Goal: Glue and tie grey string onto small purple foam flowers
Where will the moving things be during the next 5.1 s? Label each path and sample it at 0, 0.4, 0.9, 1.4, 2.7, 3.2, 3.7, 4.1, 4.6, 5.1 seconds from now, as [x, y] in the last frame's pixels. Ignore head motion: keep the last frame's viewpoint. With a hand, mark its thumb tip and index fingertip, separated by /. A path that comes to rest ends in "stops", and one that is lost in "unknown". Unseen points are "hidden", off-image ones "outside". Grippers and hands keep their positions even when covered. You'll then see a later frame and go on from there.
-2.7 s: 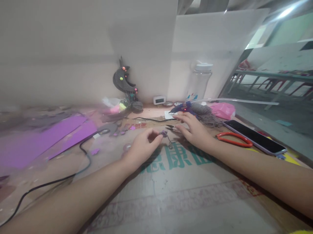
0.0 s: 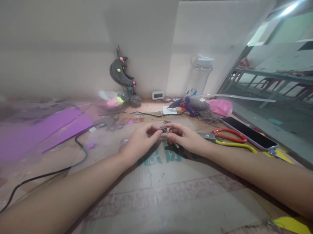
small purple foam flower with grey string: [164, 131] [164, 131] [164, 131] [164, 131] [159, 126] stops
blue hot glue gun: [182, 104] [182, 104] [182, 104] [188, 100] [182, 125] stops
left hand: [161, 131]/[161, 134] [161, 131]/[160, 135] [162, 131]/[161, 134] [162, 132]/[161, 134] [157, 128]/[156, 131] stops
right hand: [165, 134]/[161, 128] [177, 116]/[175, 115] [188, 110]/[188, 103] [189, 107]/[190, 104] [176, 132]/[181, 132] [175, 134]/[180, 132] [175, 134]/[179, 133] [175, 133]/[180, 133] stops

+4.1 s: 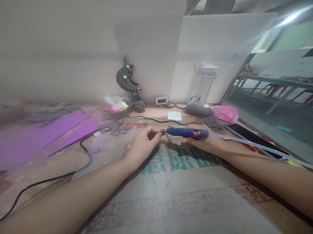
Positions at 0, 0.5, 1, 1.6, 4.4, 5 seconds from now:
blue hot glue gun: [187, 133] [187, 133] [187, 133] [191, 120] [190, 113] [190, 113]
right hand: [180, 140]/[185, 139] [180, 139]/[186, 139] [181, 138]/[187, 138] [185, 124]/[187, 125] [200, 158]/[194, 143] [171, 142]/[170, 131]

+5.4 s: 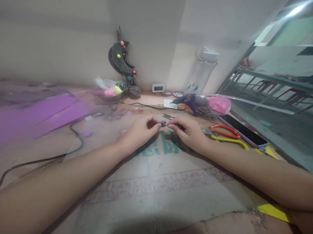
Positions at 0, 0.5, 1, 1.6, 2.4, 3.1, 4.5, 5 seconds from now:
left hand: [160, 125]/[159, 127] [161, 125]/[161, 128] [159, 122]/[159, 125] [162, 127]/[161, 131] [167, 126]/[166, 126] [164, 125]/[165, 127] stops
right hand: [169, 125]/[167, 127] [170, 123]/[169, 114] [165, 129]/[167, 119] [168, 125]/[168, 127] stops

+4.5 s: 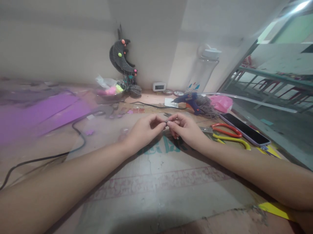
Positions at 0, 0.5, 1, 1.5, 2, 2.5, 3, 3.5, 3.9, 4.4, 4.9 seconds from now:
left hand: [165, 124]/[166, 126] [167, 123]/[165, 127] [165, 120]/[165, 127] [157, 112]/[154, 119] [161, 120]/[157, 122] [167, 124]/[166, 125] [164, 127]/[163, 129] [162, 126]/[161, 129] [162, 122]/[160, 125] [165, 124]/[167, 126] [161, 120]/[161, 124]
right hand: [166, 123]/[168, 123] [167, 124]/[168, 124] [168, 122]/[168, 124] [168, 120]/[169, 122] [168, 119]/[169, 122] [167, 121]/[169, 124] [166, 123]/[164, 122] [169, 120]/[164, 117] [176, 114]/[171, 115] [170, 118]/[170, 121] [210, 83]/[204, 88]

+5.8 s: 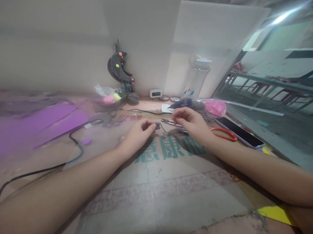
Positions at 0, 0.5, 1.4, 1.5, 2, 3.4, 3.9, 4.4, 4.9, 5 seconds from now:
small purple foam flower with grey string: [158, 126] [158, 126] [159, 126] [159, 126] [159, 126] [166, 134] [166, 135] [165, 133] [162, 130] [162, 129]
left hand: [156, 125]/[156, 128] [157, 125]/[156, 129] [158, 125]/[157, 129] [158, 125]/[157, 129] [158, 126]/[157, 129] [164, 135]/[167, 137] [166, 136]/[166, 139] [163, 132]/[164, 137] [160, 129]/[160, 132] [160, 128]/[160, 132]
right hand: [175, 119]/[174, 117] [176, 119]/[174, 117] [180, 114]/[184, 121] [177, 117]/[179, 124] [183, 117]/[186, 120] [168, 131]/[166, 133] [166, 132]/[164, 133] [168, 132]/[171, 134] [180, 115]/[184, 118] [189, 106]/[195, 110]

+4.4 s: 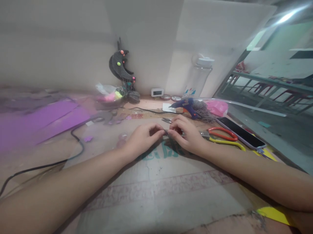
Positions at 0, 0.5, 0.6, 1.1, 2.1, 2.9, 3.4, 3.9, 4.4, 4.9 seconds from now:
small purple foam flower with grey string: [165, 132] [163, 129] [162, 128] [162, 127] [158, 122] [157, 121] stops
blue hot glue gun: [184, 105] [184, 105] [184, 105] [185, 104] [182, 119] [182, 121] [181, 121] [181, 121] [181, 121] [187, 109]
left hand: [164, 131]/[165, 136] [161, 127]/[161, 131] [160, 127]/[161, 131] [160, 126]/[161, 129] [155, 122]/[155, 125] [154, 120]/[153, 123] stops
right hand: [169, 131]/[171, 133] [181, 114]/[185, 117] [190, 105]/[196, 109] [191, 107]/[195, 103] [176, 124]/[177, 124] [174, 127]/[182, 127] [174, 127]/[181, 128] [174, 126]/[182, 128] [174, 127]/[182, 128] [182, 114]/[182, 120]

